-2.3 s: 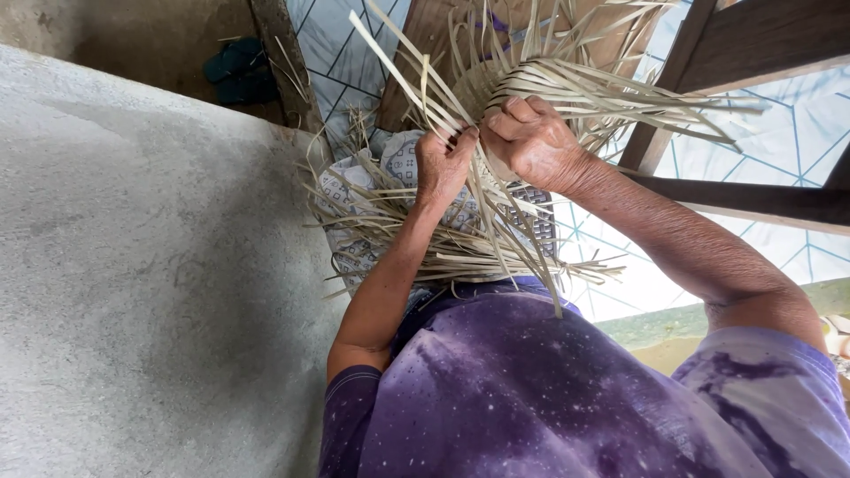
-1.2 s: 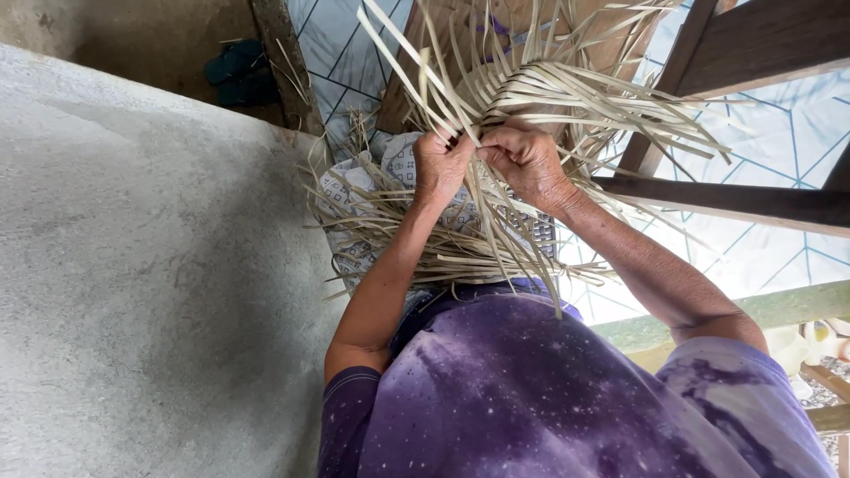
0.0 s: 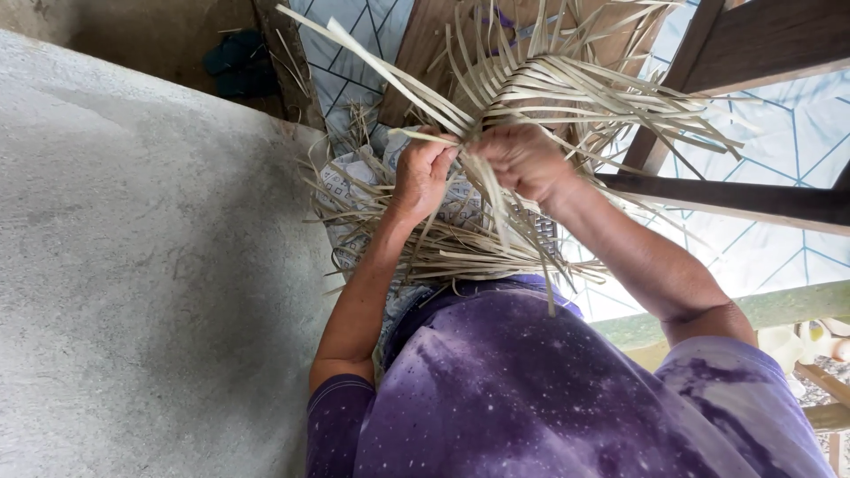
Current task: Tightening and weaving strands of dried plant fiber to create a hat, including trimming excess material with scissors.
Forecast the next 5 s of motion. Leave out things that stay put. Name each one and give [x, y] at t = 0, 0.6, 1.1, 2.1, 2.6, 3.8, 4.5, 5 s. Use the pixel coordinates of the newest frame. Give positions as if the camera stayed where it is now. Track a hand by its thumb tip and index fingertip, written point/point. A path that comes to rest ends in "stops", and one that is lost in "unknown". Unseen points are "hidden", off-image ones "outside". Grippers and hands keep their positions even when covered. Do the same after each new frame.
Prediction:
left hand: [455, 148]/[462, 146] [456, 155]/[455, 153] [452, 151]/[456, 150] [462, 141]/[464, 139] [463, 144]/[462, 144] [466, 138]/[467, 130] [468, 125]/[472, 131] [472, 131]/[472, 122]
right hand: [472, 142]/[475, 143] [452, 141]/[446, 138] [458, 134]/[460, 139] [470, 149]/[463, 144] [463, 133]/[463, 133] [474, 118]/[471, 121] [488, 161]/[481, 156] [496, 155]/[494, 155]

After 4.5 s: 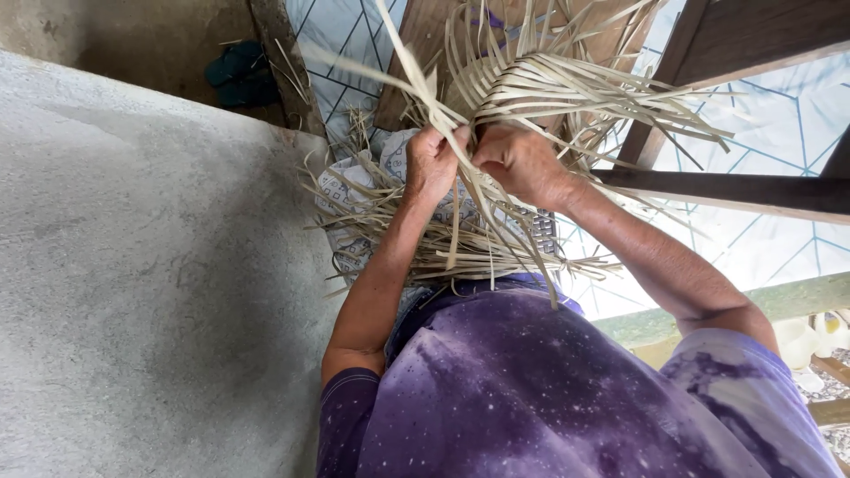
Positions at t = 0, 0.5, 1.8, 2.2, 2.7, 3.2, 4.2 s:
left hand: [461, 128]/[466, 134] [466, 134]/[465, 124] [467, 135]/[466, 129] [471, 122]/[470, 125] [472, 135]/[470, 131] [474, 120]/[474, 115] [458, 135]/[457, 129]
right hand: [482, 163]/[475, 158] [490, 157]/[488, 156] [469, 115]/[462, 113] [487, 160]/[475, 155] [513, 132]/[512, 134] [464, 99]/[452, 93] [528, 121]/[528, 145]

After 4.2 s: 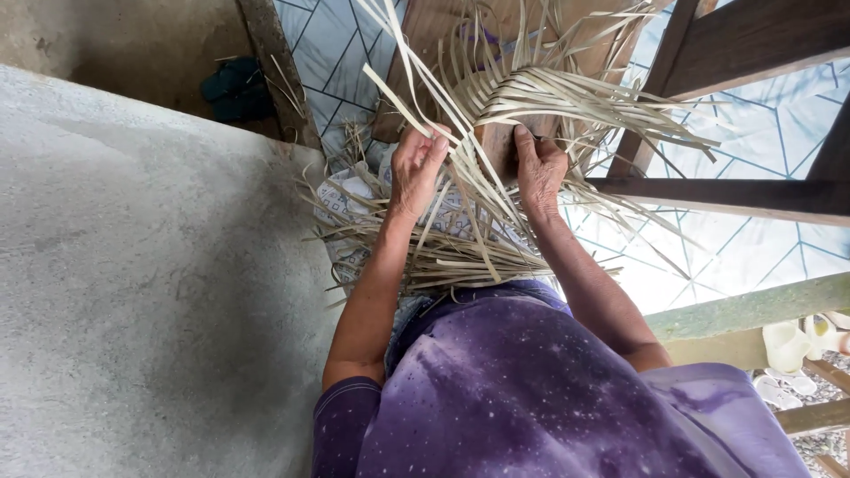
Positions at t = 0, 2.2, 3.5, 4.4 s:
left hand: [449, 141]/[448, 135] [453, 101]/[454, 90] [464, 160]/[462, 154] [467, 152]/[465, 146]
right hand: [518, 127]/[518, 151] [549, 159]/[555, 155] [504, 144]/[506, 141] [462, 176]/[462, 171]

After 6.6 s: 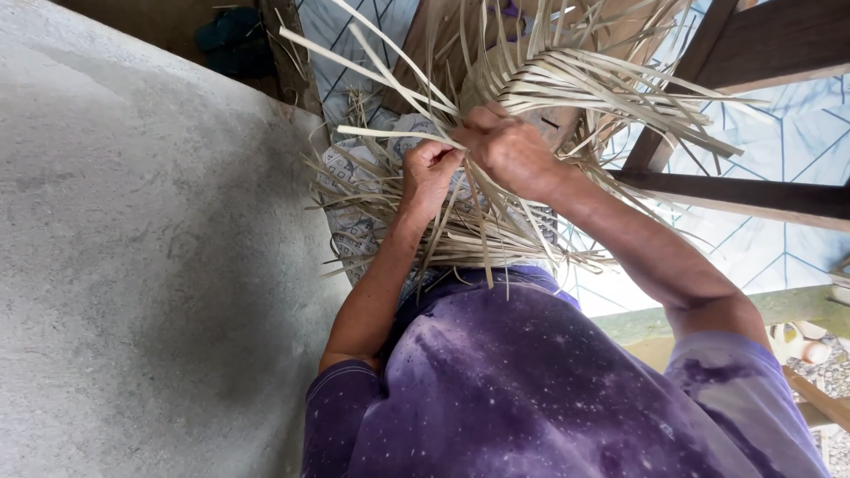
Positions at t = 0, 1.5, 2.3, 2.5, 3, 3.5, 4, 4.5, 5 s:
left hand: [461, 152]/[461, 152] [473, 145]/[470, 145] [471, 141]/[472, 137] [472, 145]/[468, 131] [470, 145]/[471, 134] [471, 141]/[471, 133] [468, 138]/[470, 136] [474, 135]/[474, 129] [481, 138]/[479, 129]
right hand: [472, 151]/[459, 139] [462, 143]/[468, 140] [470, 148]/[478, 147] [464, 117]/[472, 129] [466, 124]/[470, 122] [485, 100]/[472, 109] [463, 138]/[463, 139] [498, 160]/[493, 155] [479, 118]/[467, 117]

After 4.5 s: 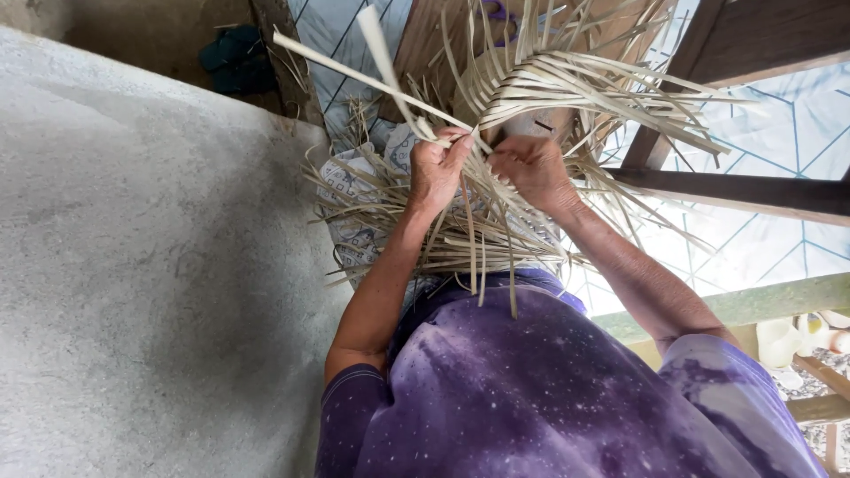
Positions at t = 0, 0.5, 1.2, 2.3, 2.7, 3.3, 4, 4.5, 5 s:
left hand: [470, 141]/[470, 135] [478, 144]/[475, 135] [471, 139]/[472, 134] [481, 140]/[478, 132] [480, 134]/[475, 115] [467, 115]/[456, 115] [482, 141]/[471, 131] [480, 142]/[466, 129] [508, 179]/[519, 132]
right hand: [495, 165]/[490, 160] [474, 125]/[462, 124] [472, 116]/[474, 126] [485, 127]/[478, 128] [468, 140]/[472, 143] [497, 158]/[501, 146] [561, 125]/[558, 120] [528, 96]/[538, 53] [549, 134]/[544, 84]

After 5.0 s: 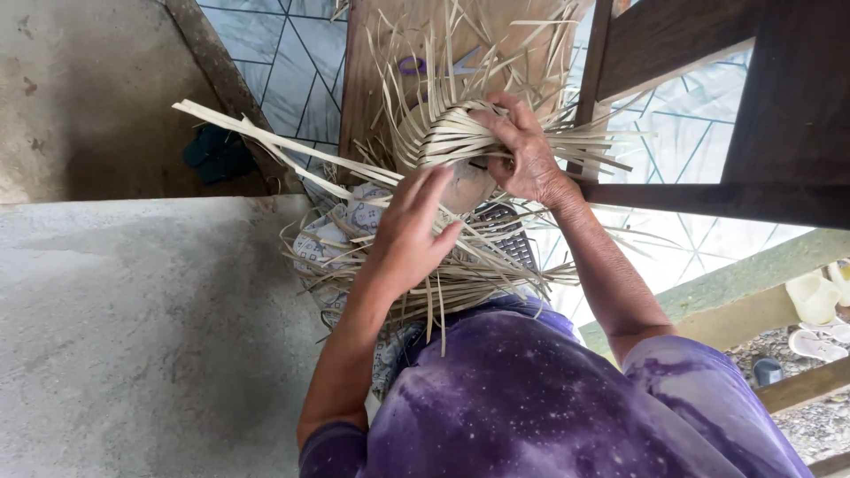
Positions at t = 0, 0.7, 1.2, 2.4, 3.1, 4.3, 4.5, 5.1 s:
partly woven straw hat on wooden form: [449, 149] [453, 159] [453, 158] [449, 157] [439, 161] [444, 141] [443, 138] [432, 134]
left hand: [455, 214]/[449, 171] [461, 177]/[475, 115] [467, 173]/[480, 117] [452, 168]/[475, 117] [444, 170]/[464, 87] [327, 228]/[334, 233] [400, 184]/[420, 140] [428, 111]/[483, 89]
right hand: [494, 155]/[471, 114] [481, 183]/[474, 175] [498, 263]/[494, 235] [492, 239]/[490, 218] [464, 195]/[495, 111] [515, 178]/[525, 174] [516, 174]/[518, 155] [503, 173]/[497, 134]

